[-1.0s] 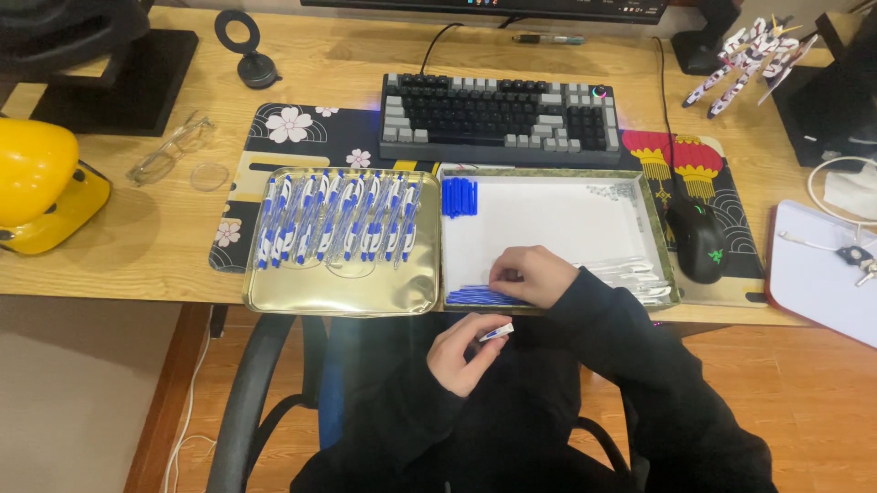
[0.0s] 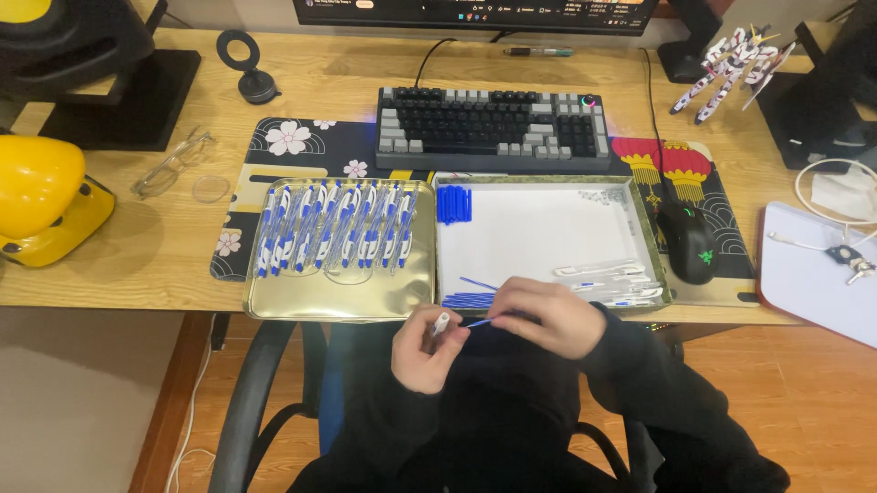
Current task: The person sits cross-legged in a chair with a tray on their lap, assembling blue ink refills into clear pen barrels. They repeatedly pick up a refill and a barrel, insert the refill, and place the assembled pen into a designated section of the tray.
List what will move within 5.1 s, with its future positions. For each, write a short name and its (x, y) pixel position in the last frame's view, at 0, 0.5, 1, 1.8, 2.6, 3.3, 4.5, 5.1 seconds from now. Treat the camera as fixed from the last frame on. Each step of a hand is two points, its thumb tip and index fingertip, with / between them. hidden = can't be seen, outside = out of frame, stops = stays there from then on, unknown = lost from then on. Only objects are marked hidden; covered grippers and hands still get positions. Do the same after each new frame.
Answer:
clear pen barrel with white clip: (438, 326) (459, 333) (464, 332) (457, 334) (463, 338) (474, 360) (479, 362) (483, 360)
blue pen plunger: hidden hidden hidden hidden (527, 268) (511, 355) (510, 357) (499, 358)
left hand: (462, 324)/(460, 317) (480, 333)/(482, 324) (484, 329)/(483, 318) (481, 332)/(475, 322) (488, 336)/(486, 325) (498, 356)/(501, 349) (499, 362)/(499, 355) (498, 363)/(495, 350)
right hand: (493, 318)/(487, 316) (508, 322)/(505, 320) (484, 332)/(477, 313) (484, 230)/(471, 210) (526, 289)/(518, 253) (522, 356)/(527, 349) (521, 359)/(523, 355) (506, 367)/(497, 359)

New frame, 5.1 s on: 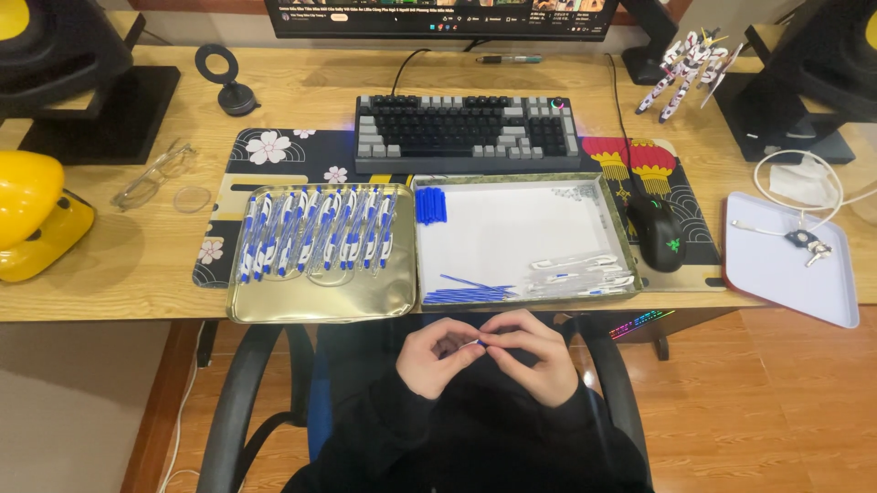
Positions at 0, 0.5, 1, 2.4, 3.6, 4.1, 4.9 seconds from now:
clear pen barrel with white clip: (469, 345) (465, 322) (488, 354) (384, 230) (401, 244) (403, 237) (401, 224)
blue pen plunger: (484, 342) (493, 317) hidden hidden hidden hidden hidden
left hand: (483, 348)/(480, 336) (468, 332)/(467, 321) (492, 351)/(491, 343) (386, 241)/(380, 218) (405, 248)/(405, 234) (408, 265)/(409, 241) (412, 264)/(409, 238)
right hand: (490, 348)/(482, 342) (549, 330)/(566, 299) (527, 372)/(542, 293) (545, 324)/(571, 282) (545, 320)/(565, 284) (540, 317)/(558, 282) (538, 268)/(539, 252)

